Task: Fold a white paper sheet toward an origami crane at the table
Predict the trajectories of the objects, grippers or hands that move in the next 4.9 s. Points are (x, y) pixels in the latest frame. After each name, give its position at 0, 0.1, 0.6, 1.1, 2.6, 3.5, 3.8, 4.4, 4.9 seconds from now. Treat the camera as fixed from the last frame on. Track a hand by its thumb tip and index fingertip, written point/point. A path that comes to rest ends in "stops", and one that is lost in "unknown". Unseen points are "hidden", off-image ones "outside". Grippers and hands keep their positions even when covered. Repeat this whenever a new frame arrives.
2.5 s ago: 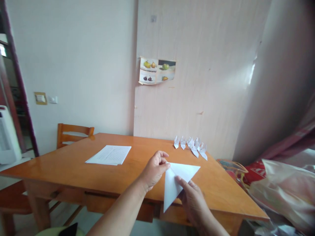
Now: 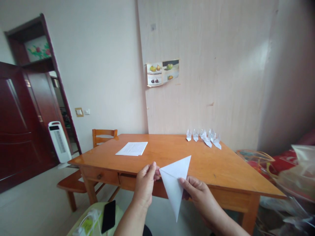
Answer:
white folded paper sheet: (176, 180) (177, 177) (175, 187) (177, 179) (181, 187) (173, 184) (172, 185) (173, 187) (174, 189)
left hand: (157, 163)/(160, 170) (155, 162)/(157, 170) (162, 170)/(159, 182) (163, 170)/(164, 179) (168, 176)/(169, 186) (162, 173)/(166, 177) (162, 175)/(168, 177) (163, 176)/(169, 180) (164, 178)/(171, 181)
right hand: (181, 178)/(185, 194) (182, 179)/(185, 193) (186, 185)/(178, 177) (189, 173)/(183, 180) (189, 168)/(188, 177) (185, 174)/(183, 186) (179, 182)/(177, 188) (178, 182)/(176, 188) (178, 182)/(178, 192)

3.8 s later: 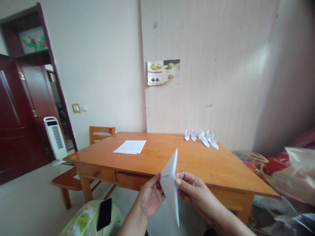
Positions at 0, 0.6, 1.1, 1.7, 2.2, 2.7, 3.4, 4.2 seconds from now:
white folded paper sheet: (170, 184) (171, 185) (171, 187) (172, 189) (172, 190) (172, 191) (175, 187) (175, 181)
left hand: (160, 173)/(166, 175) (161, 175)/(167, 178) (162, 176)/(169, 179) (164, 178)/(171, 180) (164, 179)/(173, 185) (164, 179)/(173, 185) (162, 176)/(165, 180) (162, 173)/(164, 178)
right hand: (178, 180)/(175, 186) (177, 180)/(175, 187) (177, 181)/(176, 190) (178, 180)/(178, 192) (177, 183)/(177, 194) (179, 179)/(179, 193) (182, 182)/(188, 181) (181, 184)/(178, 187)

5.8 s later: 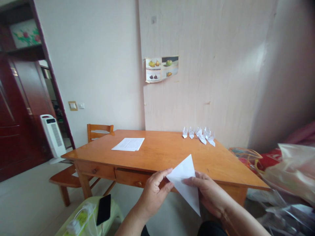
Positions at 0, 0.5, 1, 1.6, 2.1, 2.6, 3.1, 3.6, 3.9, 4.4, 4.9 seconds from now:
white folded paper sheet: (186, 180) (186, 179) (177, 177) (175, 172) (179, 174) (182, 175) (185, 175) (186, 172) (185, 172) (181, 168) (182, 164)
left hand: (174, 185)/(172, 171) (173, 183)/(173, 174) (164, 174)/(166, 175) (163, 172)/(162, 173) (169, 178)/(170, 178) (173, 182)/(175, 183) (174, 183)/(176, 186) (173, 180)/(176, 186) (171, 178)/(173, 184) (167, 170)/(169, 169) (169, 164)/(174, 164)
right hand: (185, 181)/(179, 176) (186, 177)/(180, 173) (199, 160)/(194, 162) (183, 170)/(178, 171) (187, 169)/(183, 168) (192, 168)/(187, 171) (194, 166)/(192, 169) (194, 165)/(193, 169) (195, 167)/(194, 168) (193, 168)/(192, 170) (195, 163)/(189, 161)

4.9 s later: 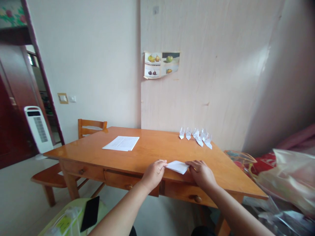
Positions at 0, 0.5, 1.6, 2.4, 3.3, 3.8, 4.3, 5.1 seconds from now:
white folded paper sheet: (178, 167) (179, 167) (179, 166) (178, 164) (178, 161) (170, 165) (172, 165) (178, 167)
left hand: (163, 167)/(169, 167) (168, 171)/(173, 170) (173, 173)/(175, 170) (172, 173)/(175, 169) (172, 173)/(173, 172) (172, 175)/(174, 169) (171, 176)/(172, 167) (174, 179)/(173, 168)
right hand: (191, 167)/(185, 164) (192, 165)/(184, 164) (179, 188)/(177, 174) (175, 172)/(175, 167) (170, 165)/(166, 168) (172, 166)/(170, 165) (172, 167)/(171, 163) (185, 163)/(188, 158)

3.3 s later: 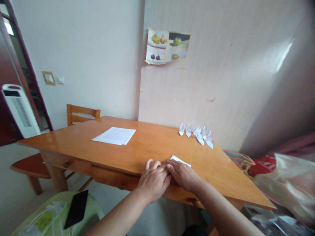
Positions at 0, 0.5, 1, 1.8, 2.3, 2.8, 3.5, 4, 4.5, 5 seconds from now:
white folded paper sheet: (179, 161) (169, 165) (171, 165) (177, 167) stops
left hand: (171, 176)/(172, 173) (171, 177)/(173, 170) (170, 178)/(172, 167) (173, 182)/(172, 169) (174, 183)/(172, 169) (174, 182)/(172, 169) (172, 182)/(171, 169) (172, 182)/(172, 169) (173, 182)/(171, 169) (172, 182)/(169, 168)
right hand: (169, 166)/(165, 168) (171, 166)/(168, 164) (171, 167)/(170, 162) (184, 163)/(188, 157) (191, 167)/(190, 159) (177, 187)/(177, 172) (176, 186)/(178, 170) (171, 190)/(172, 175) (173, 190)/(175, 176) (174, 191)/(174, 176)

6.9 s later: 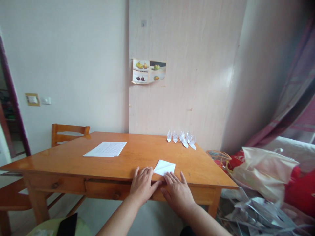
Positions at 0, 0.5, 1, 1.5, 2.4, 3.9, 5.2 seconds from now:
left hand: (159, 181)/(155, 171) (159, 176)/(156, 170) (159, 176)/(161, 176) (162, 182)/(164, 179) (160, 174)/(162, 166) stops
right hand: (163, 189)/(163, 176) (164, 190)/(163, 176) (164, 186)/(163, 179) (171, 185)/(168, 180) (172, 185)/(168, 179) (176, 190)/(171, 179) (172, 175)/(170, 170)

